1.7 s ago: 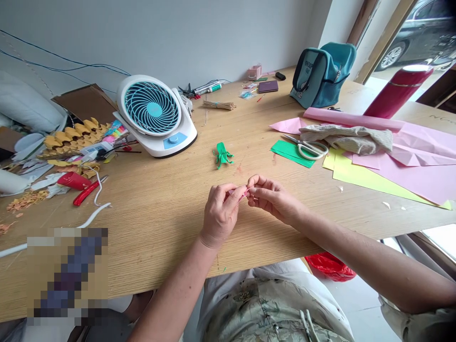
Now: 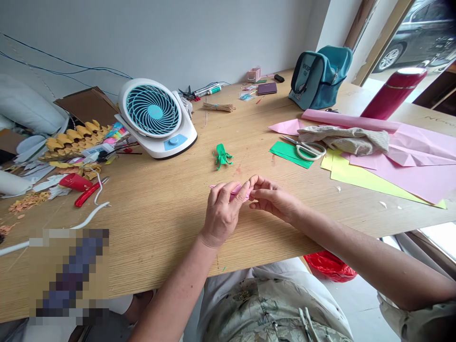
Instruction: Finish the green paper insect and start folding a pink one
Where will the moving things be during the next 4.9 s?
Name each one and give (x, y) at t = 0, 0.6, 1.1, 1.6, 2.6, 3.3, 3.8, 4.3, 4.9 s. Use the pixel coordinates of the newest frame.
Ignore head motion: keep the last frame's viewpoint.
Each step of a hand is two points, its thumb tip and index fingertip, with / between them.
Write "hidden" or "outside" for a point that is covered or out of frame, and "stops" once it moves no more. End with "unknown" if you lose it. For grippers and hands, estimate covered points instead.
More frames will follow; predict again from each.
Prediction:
small folded pink paper: (241, 192) (244, 194) (241, 190) (241, 189) (244, 197) (242, 197) (244, 200) (244, 211) (244, 208)
left hand: (240, 197)/(250, 184) (236, 198)/(243, 182) (241, 199)/(251, 184) (238, 196)/(247, 181) (240, 198)/(247, 183) (240, 199)/(247, 183) (248, 203)/(250, 186) (250, 204)/(251, 185) (240, 202)/(247, 189)
right hand: (250, 194)/(252, 187) (244, 198)/(247, 187) (245, 200)/(247, 195) (247, 194)/(245, 191) (241, 198)/(247, 195) (248, 195)/(248, 201) (247, 203)/(249, 205) stops

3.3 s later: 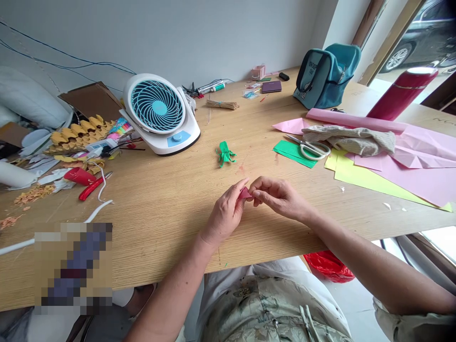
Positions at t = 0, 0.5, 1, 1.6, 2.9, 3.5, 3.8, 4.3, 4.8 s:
small folded pink paper: (245, 194) (248, 197) (247, 208) (247, 206) (250, 212) (251, 209) (250, 210) (249, 211) (250, 207)
left hand: (244, 196)/(251, 180) (251, 200)/(254, 183) (253, 201)/(254, 183) (244, 199)/(251, 187) (248, 201)/(246, 197) (248, 199)/(247, 194) (247, 198)/(246, 197) (246, 196)/(243, 194) (246, 200)/(245, 190)

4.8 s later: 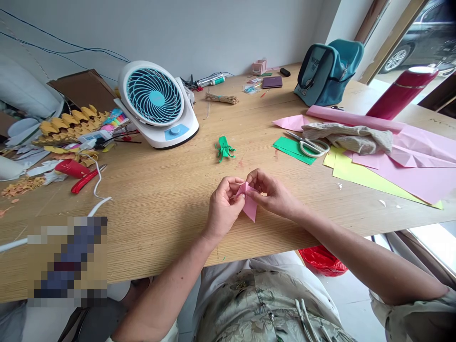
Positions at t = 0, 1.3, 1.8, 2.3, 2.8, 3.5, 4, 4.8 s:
small folded pink paper: (249, 202) (251, 207) (252, 213) (250, 213) (249, 211) (256, 208) (250, 207) (252, 208)
left hand: (245, 196)/(244, 185) (248, 197)/(247, 192) (250, 198)/(248, 195) (245, 197)/(247, 195) (248, 193)/(247, 194) (256, 201)/(249, 186) stops
right hand: (246, 193)/(247, 188) (255, 194)/(252, 195) (249, 196)/(252, 199) (249, 195)/(250, 198) (249, 197)/(250, 198) (250, 191)/(254, 193) (250, 197)/(251, 196) (246, 195)/(253, 193)

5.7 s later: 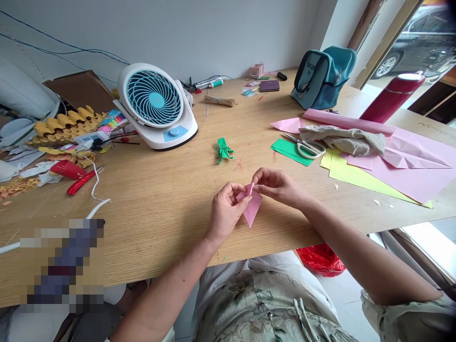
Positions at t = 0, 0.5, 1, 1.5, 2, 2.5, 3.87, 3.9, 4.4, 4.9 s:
small folded pink paper: (251, 206) (250, 205) (250, 204) (249, 202) (246, 193) stops
left hand: (253, 198)/(245, 193) (253, 196)/(246, 195) (253, 193)/(245, 193) (249, 191)/(243, 192) (245, 190)/(239, 189) (246, 192)/(241, 185) (249, 194)/(245, 191) (249, 194)/(245, 192) (249, 191)/(244, 193) (245, 187)/(242, 190)
right hand: (253, 189)/(254, 187) (249, 191)/(251, 186) (247, 192)/(251, 186) (247, 187)/(252, 185) (248, 186)/(248, 184) (246, 192)/(251, 189) (247, 195)/(252, 196) (247, 196)/(252, 196) (248, 195)/(249, 195) (248, 195)/(249, 190)

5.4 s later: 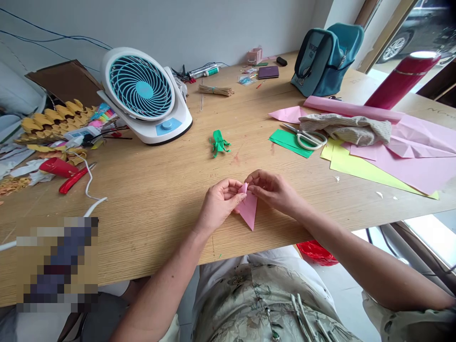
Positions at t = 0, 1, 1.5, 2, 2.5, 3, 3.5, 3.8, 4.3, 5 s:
small folded pink paper: (247, 207) (258, 226) (259, 225) (259, 226) (260, 226) (260, 227) (259, 226) (260, 226) (260, 226) (258, 229)
left hand: (250, 194)/(244, 190) (250, 211)/(255, 214) (253, 231)/(260, 223) (250, 230)/(260, 216) (254, 232)/(262, 216) (252, 232)/(262, 216) (250, 231)/(262, 215) (252, 231)/(261, 214) (252, 232)/(261, 215) (251, 215)/(256, 208)
right hand: (247, 189)/(246, 187) (259, 200)/(257, 203) (256, 204)/(258, 207) (254, 204)/(258, 209) (255, 202)/(259, 206) (266, 204)/(261, 207) (259, 202)/(255, 205) (258, 203)/(256, 206) (262, 205)/(260, 208) (264, 207)/(263, 212)

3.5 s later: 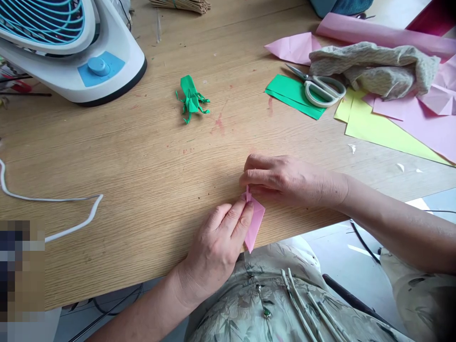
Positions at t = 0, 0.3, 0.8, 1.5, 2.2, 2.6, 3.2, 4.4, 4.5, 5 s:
small folded pink paper: (253, 220) (253, 220) (253, 220) (251, 223) (252, 225) (249, 225) (248, 227) (246, 233) stops
left hand: (241, 227)/(255, 206) (243, 228)/(254, 204) (243, 228)/(255, 206) (242, 204)/(249, 196) (244, 204)/(250, 201) (244, 199)/(247, 200) (242, 200)/(244, 203) (233, 206)/(237, 211) (233, 205)/(239, 210) (243, 203)/(240, 210)
right hand: (253, 189)/(247, 192) (251, 190)/(248, 193) (256, 192)/(253, 196) (258, 194)/(256, 201) (258, 194)/(256, 200) (259, 193)/(256, 200) (257, 194)/(256, 200) (254, 221)/(250, 213) (252, 222)/(249, 217) (255, 231)/(244, 224)

